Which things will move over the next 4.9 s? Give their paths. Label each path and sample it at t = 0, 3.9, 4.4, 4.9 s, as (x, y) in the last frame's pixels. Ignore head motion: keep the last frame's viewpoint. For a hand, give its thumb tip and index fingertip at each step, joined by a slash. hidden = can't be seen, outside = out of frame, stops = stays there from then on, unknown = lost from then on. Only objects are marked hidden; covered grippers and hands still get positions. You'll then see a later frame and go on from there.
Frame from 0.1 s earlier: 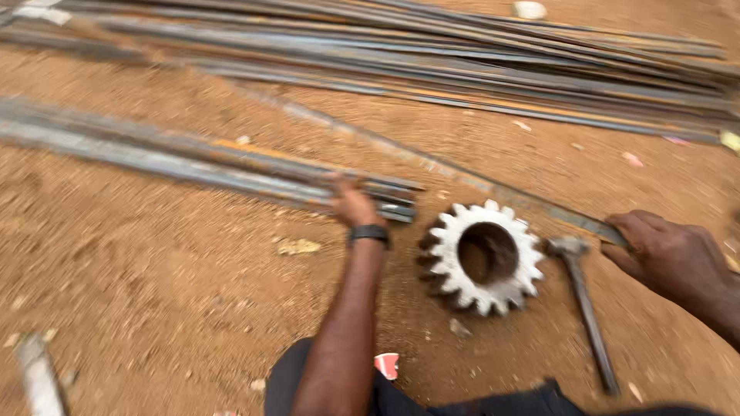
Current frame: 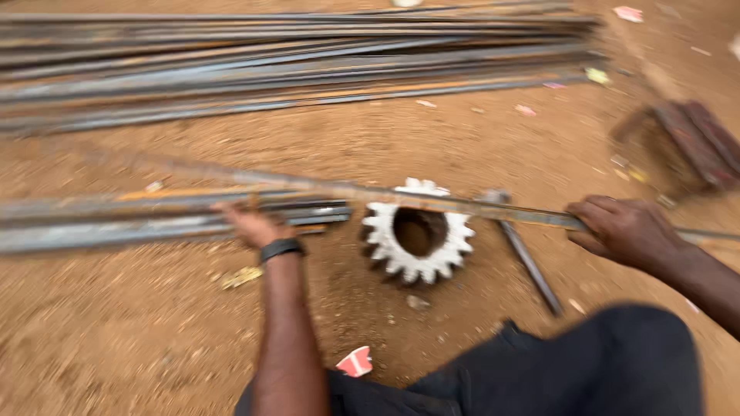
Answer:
pair of long steel bars: (474, 208) (584, 183) (573, 185) (526, 199)
right hand: (567, 238)/(567, 210) (548, 195)/(546, 199) (536, 199)/(546, 206) (479, 217)/(496, 220)

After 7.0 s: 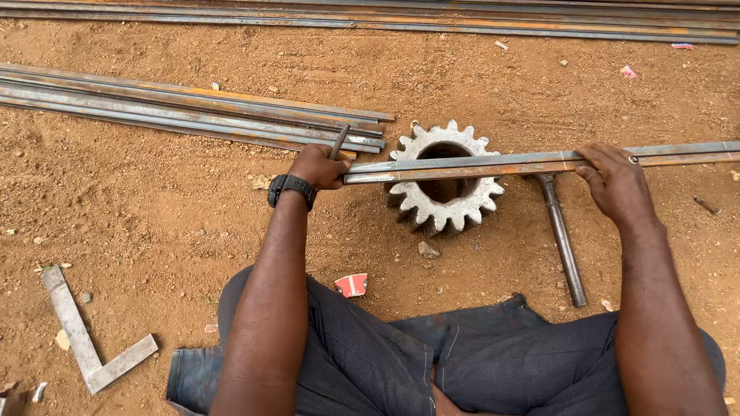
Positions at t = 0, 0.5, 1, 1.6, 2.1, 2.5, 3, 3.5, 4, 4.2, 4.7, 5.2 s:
pair of long steel bars: (567, 161) (567, 158) (593, 161) (619, 160) (608, 152) (573, 154) stops
metal-handled hammer: (560, 231) (560, 231) (560, 231) (620, 257) (511, 255) (507, 258) (514, 263) (515, 264) (514, 266) (512, 263) (646, 215) (506, 229)
steel chisel: (338, 144) (343, 149) (344, 145) (319, 117) (322, 119) (383, 117) (383, 122) (385, 120) (387, 121) (398, 124) (412, 137) (405, 121)
left hand: (348, 165)/(348, 164) (352, 167)/(350, 167) (353, 163)/(351, 164) (335, 141)/(337, 133) (340, 130)/(331, 123) (394, 129)/(387, 119) (393, 135)/(388, 127) (397, 135)/(385, 127) (399, 138)/(389, 130) (404, 142)/(396, 132) (410, 148)/(405, 133) (406, 141)/(400, 129)
right hand: (575, 173)/(576, 152) (583, 170)/(586, 149) (551, 255)/(575, 260) (610, 272)/(627, 261) (499, 269)/(508, 285) (492, 268)/(505, 279) (497, 273)/(507, 284) (496, 272)/(507, 284) (496, 272)/(506, 280) (497, 269)/(507, 260) (587, 173)/(621, 89) (484, 230)/(503, 180)

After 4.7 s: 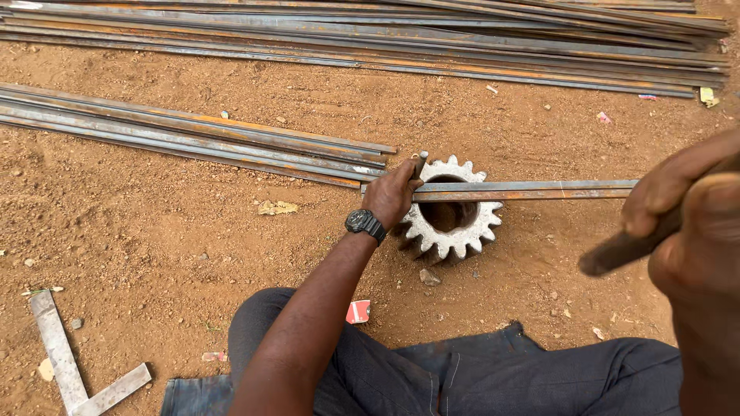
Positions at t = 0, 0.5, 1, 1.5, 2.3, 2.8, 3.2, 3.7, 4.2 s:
pair of long steel bars: (555, 190) (555, 190) (555, 190) (555, 190) (555, 190) (555, 190) (555, 190) (603, 186) (616, 196)
metal-handled hammer: (653, 231) (513, 252) (494, 289) (492, 290) (631, 218) (517, 241) (502, 296) (500, 288) (497, 294)
steel chisel: (419, 168) (413, 153) (409, 153) (410, 156) (419, 177) (423, 168) (373, 140) (414, 169) (350, 185)
left hand: (417, 178)/(413, 164) (414, 172)/(408, 160) (418, 175)/(415, 160) (419, 178)/(415, 162) (419, 188)/(415, 175) (415, 185)/(413, 171) (381, 161)/(379, 152) (382, 196)/(396, 179) (332, 212)/(337, 194)
right hand: (598, 199)/(621, 134) (491, 253)/(506, 209) (480, 292)/(496, 253) (477, 292)/(494, 254) (583, 257)/(610, 201) (489, 240)/(506, 195) (487, 292)/(508, 258) (485, 288)/(502, 254) (484, 295)/(503, 259)

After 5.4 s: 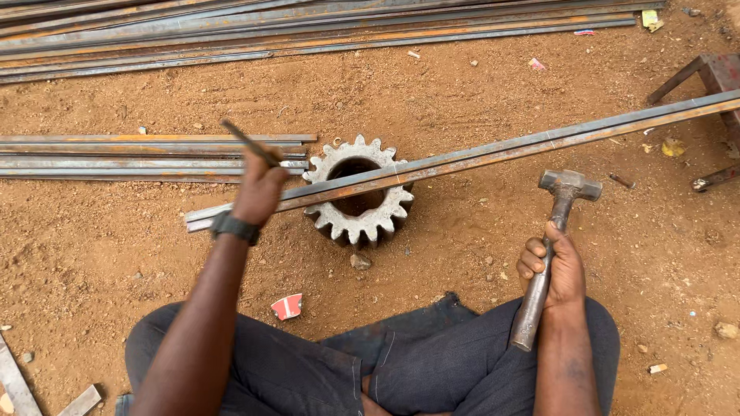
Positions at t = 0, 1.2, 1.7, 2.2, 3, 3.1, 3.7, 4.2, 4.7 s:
metal-handled hammer: (550, 243) (535, 236) (501, 234) (448, 180) (487, 258) (485, 258) (483, 261) (484, 261) (511, 209)
steel chisel: (254, 146) (373, 133) (397, 143) (399, 151) (386, 135) (385, 136) (386, 137) (388, 138) (403, 153)
left hand: (284, 174)/(276, 155) (388, 150)/(379, 143) (399, 157)/(389, 152) (392, 157)/(393, 156) (397, 159)/(389, 149) (397, 160)/(390, 148) (397, 160)/(390, 152) (398, 162)/(392, 153) (403, 164)/(397, 157)
right hand: (552, 225)/(552, 221) (529, 225)/(533, 209) (481, 236)/(515, 195) (434, 198)/(480, 120) (477, 250)/(500, 214) (473, 250)/(496, 215) (471, 250)/(494, 217) (472, 253)/(495, 219) (488, 247)/(542, 188)

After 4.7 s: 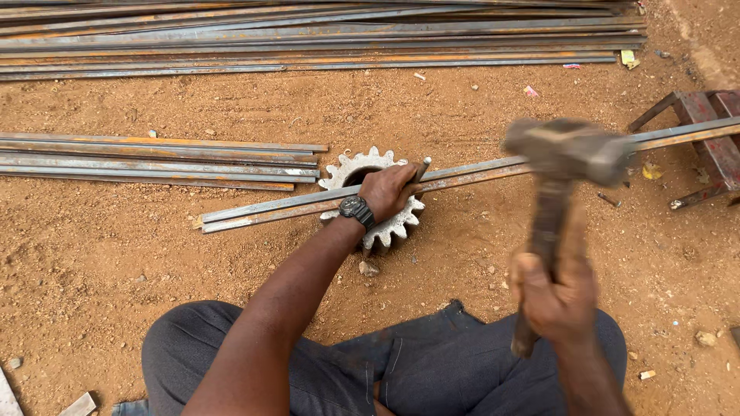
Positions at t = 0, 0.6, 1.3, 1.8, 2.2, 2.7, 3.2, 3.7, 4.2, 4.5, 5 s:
pair of long steel bars: (486, 170) (486, 170) (507, 170) (545, 167) (463, 178) (430, 183) (435, 178) stops
metal-handled hammer: (548, 225) (500, 234) (495, 276) (501, 277) (503, 276) (501, 281) stops
steel chisel: (420, 172) (425, 166) (340, 182) (322, 185) (207, 209) (187, 215) (192, 182) (402, 142) (403, 143) (405, 144) (421, 152)
left hand: (420, 183)/(413, 175) (420, 177)/(422, 166) (332, 211)/(322, 187) (308, 216)/(307, 199) (194, 242)/(195, 222) (170, 244)/(174, 230) (209, 222)/(203, 202) (416, 158)/(410, 154) (418, 161)/(413, 157) (419, 161)/(412, 159) (424, 167)/(414, 162)
right hand: (525, 260)/(579, 206) (487, 241)/(511, 203) (485, 253)/(486, 260) (492, 260)/(494, 260) (494, 260)/(496, 257) (492, 263)/(495, 261) (491, 263)/(494, 259) (496, 262)/(500, 258) (497, 265)/(501, 251) (496, 265)/(499, 251) (489, 263)/(504, 239)

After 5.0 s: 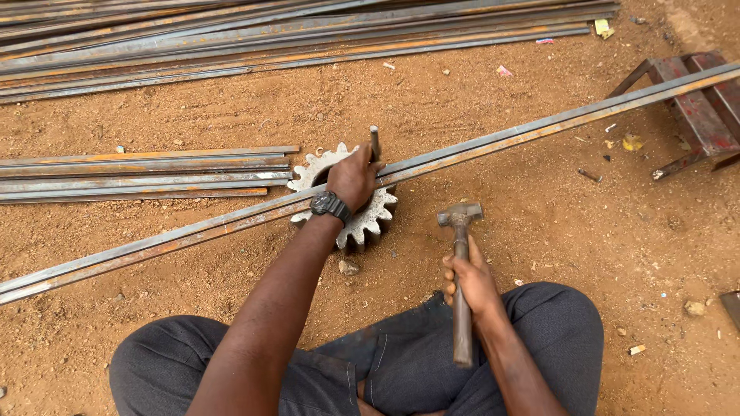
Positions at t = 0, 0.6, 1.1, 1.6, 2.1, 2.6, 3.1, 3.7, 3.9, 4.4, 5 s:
pair of long steel bars: (391, 172) (391, 172) (391, 172) (391, 172) (391, 172) (391, 172) (391, 172) (374, 174) (369, 174) (358, 173) (359, 183)
metal-handled hammer: (461, 275) (132, 258) (407, 277) (412, 260) (397, 259) (507, 207) (403, 318) (413, 311) (385, 331) stops
steel chisel: (376, 147) (381, 155) (369, 140) (374, 142) (377, 144) (388, 155) (354, 145) (292, 185) (294, 172) (265, 173) (287, 181)
left hand: (381, 162)/(370, 157) (368, 163)/(371, 160) (384, 163)/(376, 157) (386, 165)/(376, 156) (387, 165)/(378, 153) (386, 170)/(376, 163) (362, 159)/(362, 151) (275, 213)/(273, 193) (278, 198)/(276, 187) (255, 206)/(255, 184) (289, 219)/(271, 191)
right hand: (449, 257)/(466, 230) (415, 197)/(445, 121) (462, 259)/(482, 225) (457, 259)/(474, 222) (455, 260)/(479, 219) (471, 203)/(555, 119) (473, 255)/(489, 221) (431, 256)/(452, 230) (416, 262)/(426, 235) (483, 223)/(515, 181) outside/(462, 245)

